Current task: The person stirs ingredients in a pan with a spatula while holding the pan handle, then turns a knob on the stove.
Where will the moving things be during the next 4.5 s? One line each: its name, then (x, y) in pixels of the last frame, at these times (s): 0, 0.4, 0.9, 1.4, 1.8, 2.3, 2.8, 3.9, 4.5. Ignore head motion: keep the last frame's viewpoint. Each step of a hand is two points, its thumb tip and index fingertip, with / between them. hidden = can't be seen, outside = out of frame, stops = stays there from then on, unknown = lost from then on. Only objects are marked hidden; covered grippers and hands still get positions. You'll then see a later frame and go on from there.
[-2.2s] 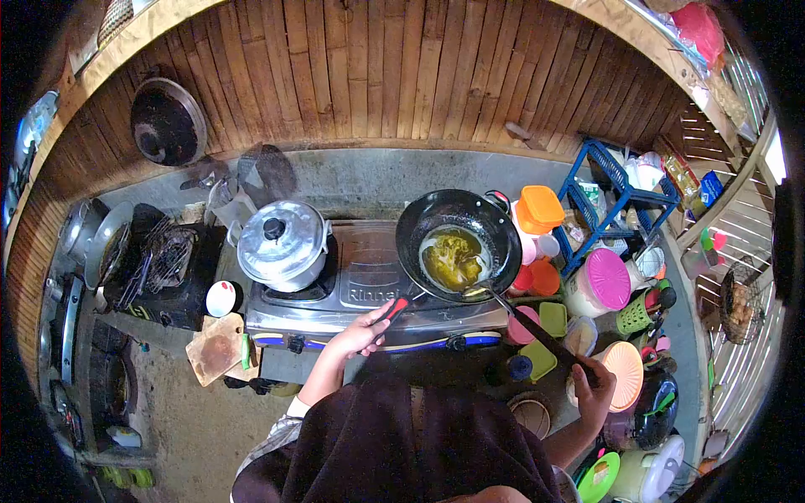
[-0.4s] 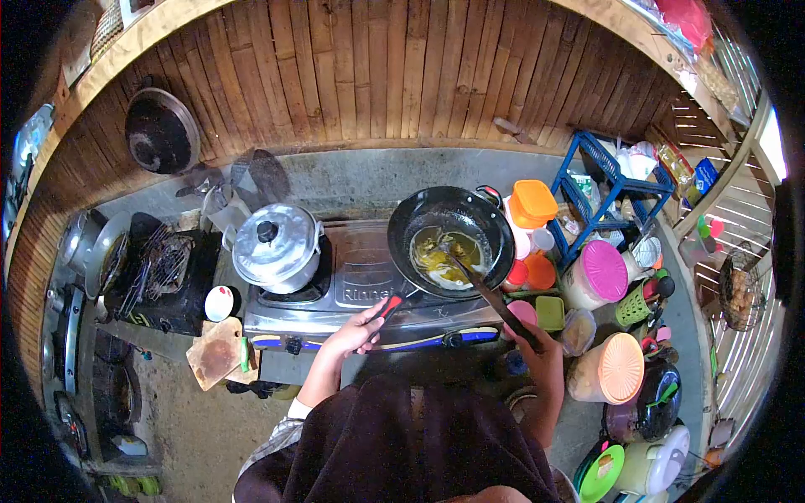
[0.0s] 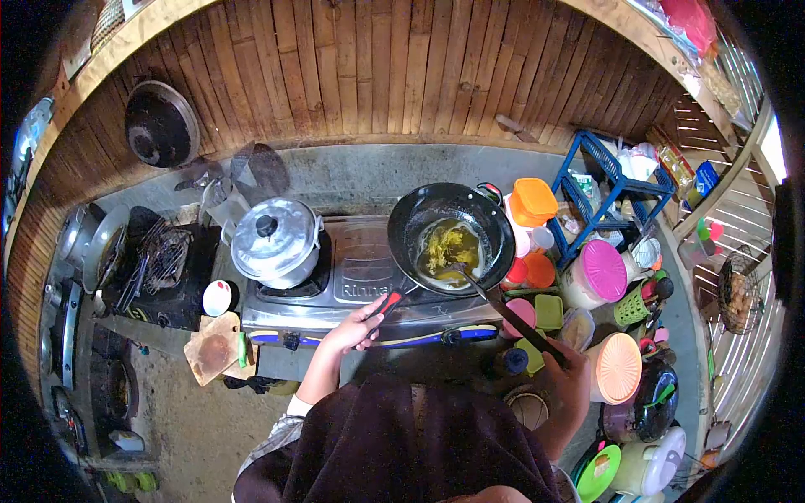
metal spatula with long dark handle: (507, 314) (528, 321) (528, 322) (526, 319) (512, 314) (478, 289) (507, 294) (522, 325) (481, 284)
right hand: (545, 353)/(550, 336) (566, 361)/(570, 346) (572, 367)/(576, 352) (567, 364)/(570, 352) (549, 355)/(553, 341) (501, 328)/(507, 317) (528, 332)/(534, 318) (560, 365)/(564, 352) (506, 322)/(510, 309)

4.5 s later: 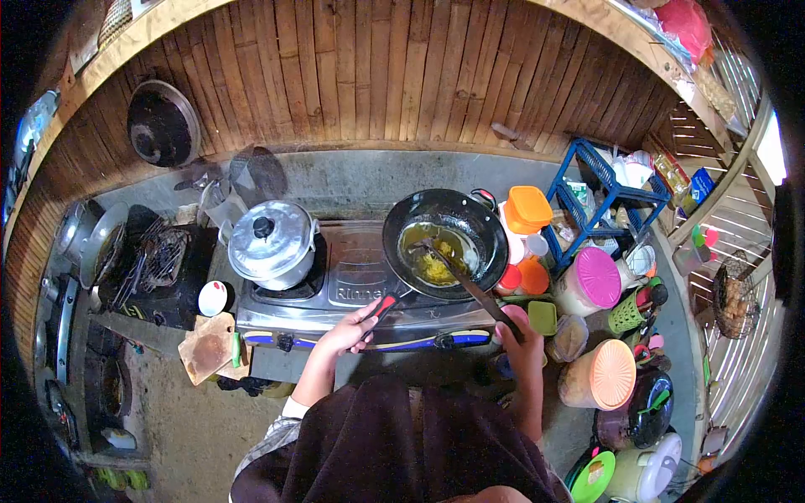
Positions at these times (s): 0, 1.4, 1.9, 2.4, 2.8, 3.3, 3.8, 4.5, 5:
metal spatula with long dark handle: (473, 288) (520, 328) (512, 323) (480, 290) (473, 284) (508, 311) (527, 326) (524, 321) (500, 300)
right hand: (498, 326)/(502, 313) (563, 369)/(567, 356) (553, 361)/(558, 348) (509, 332)/(515, 320) (487, 324)/(494, 316) (537, 349)/(543, 336) (565, 366)/(571, 354) (568, 363)/(577, 351) (535, 341)/(541, 330)

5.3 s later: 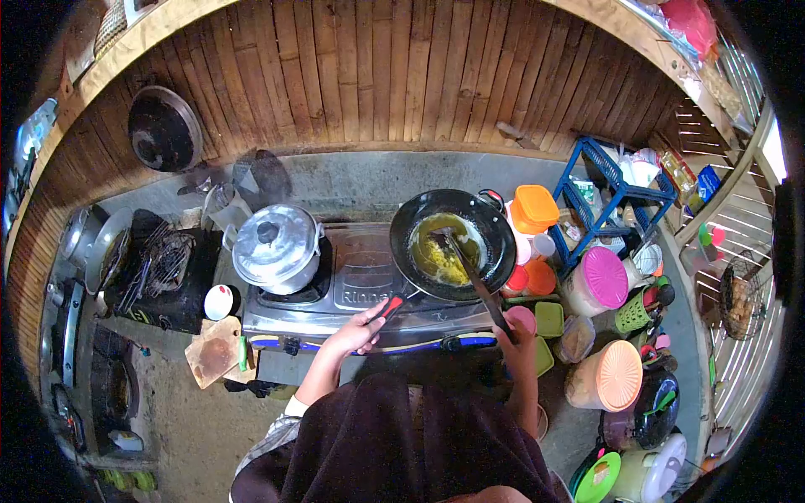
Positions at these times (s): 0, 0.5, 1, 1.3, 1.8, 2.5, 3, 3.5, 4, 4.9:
metal spatula with long dark handle: (479, 285) (496, 297) (521, 323) (528, 330) (524, 326) (476, 287) (487, 283) (522, 309) (530, 327) (521, 320)
right hand: (495, 327)/(502, 314) (520, 333)/(524, 322) (562, 360)/(565, 353) (571, 367)/(574, 359) (566, 363)/(569, 355) (503, 331)/(509, 317) (508, 320)/(512, 307) (549, 344)/(556, 330) (571, 365)/(575, 352) (558, 358)/(563, 346)

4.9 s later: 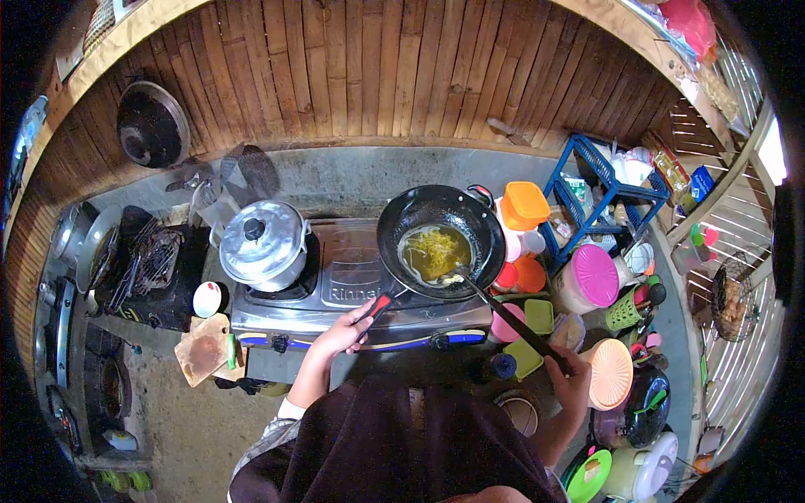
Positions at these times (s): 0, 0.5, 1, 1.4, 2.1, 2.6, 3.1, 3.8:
metal spatula with long dark handle: (509, 319) (468, 279) (483, 291) (508, 315) (519, 327) (518, 327) (497, 307) (482, 284)
right hand: (547, 358)/(552, 346) (495, 315)/(502, 300) (503, 330)/(508, 316) (539, 358)/(545, 341) (559, 366)/(565, 352) (555, 367)/(562, 352) (528, 346)/(535, 332) (509, 319)/(513, 306)

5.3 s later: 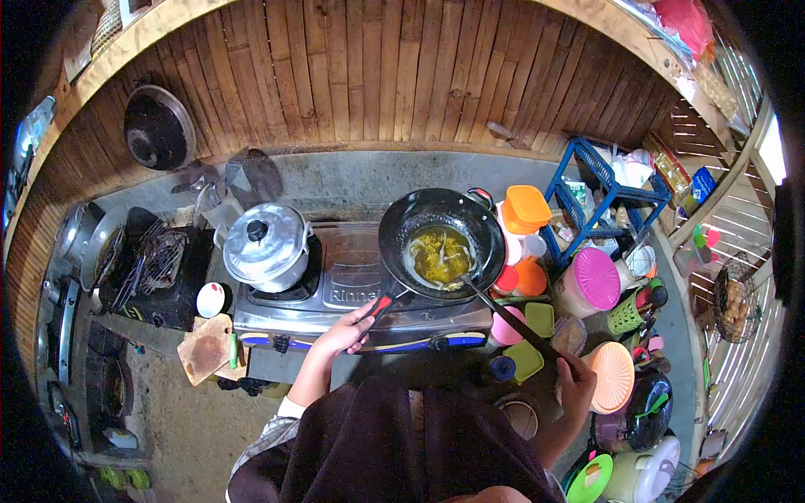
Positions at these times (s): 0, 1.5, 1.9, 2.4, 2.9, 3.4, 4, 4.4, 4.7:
metal spatula with long dark handle: (514, 324) (502, 316) (521, 331) (513, 324) (511, 322) (503, 321) (463, 295) (469, 289) (486, 309)
right hand: (561, 358)/(563, 352) (545, 354)/(549, 346) (562, 371)/(568, 358) (560, 366)/(566, 357) (556, 365)/(561, 354) (544, 360)/(550, 349) (488, 346)/(495, 332) (486, 330)/(493, 315) (512, 355)/(520, 339)

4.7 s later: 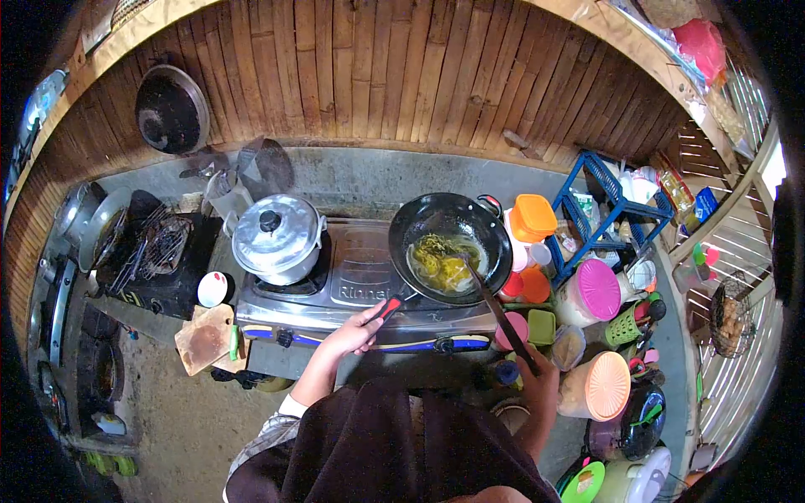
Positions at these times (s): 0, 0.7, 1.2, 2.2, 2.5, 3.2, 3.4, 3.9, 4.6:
metal spatula with long dark handle: (497, 312) (501, 314) (467, 280) (515, 322) (498, 306) (482, 296) (492, 304) (518, 319) (473, 290)
right hand: (520, 358)/(528, 343) (535, 356)/(539, 347) (490, 327)/(495, 313) (565, 352)/(563, 347) (538, 340)/(539, 332) (506, 334)/(511, 322) (534, 343)/(536, 336) (564, 351)/(564, 347) (489, 330)/(495, 318)

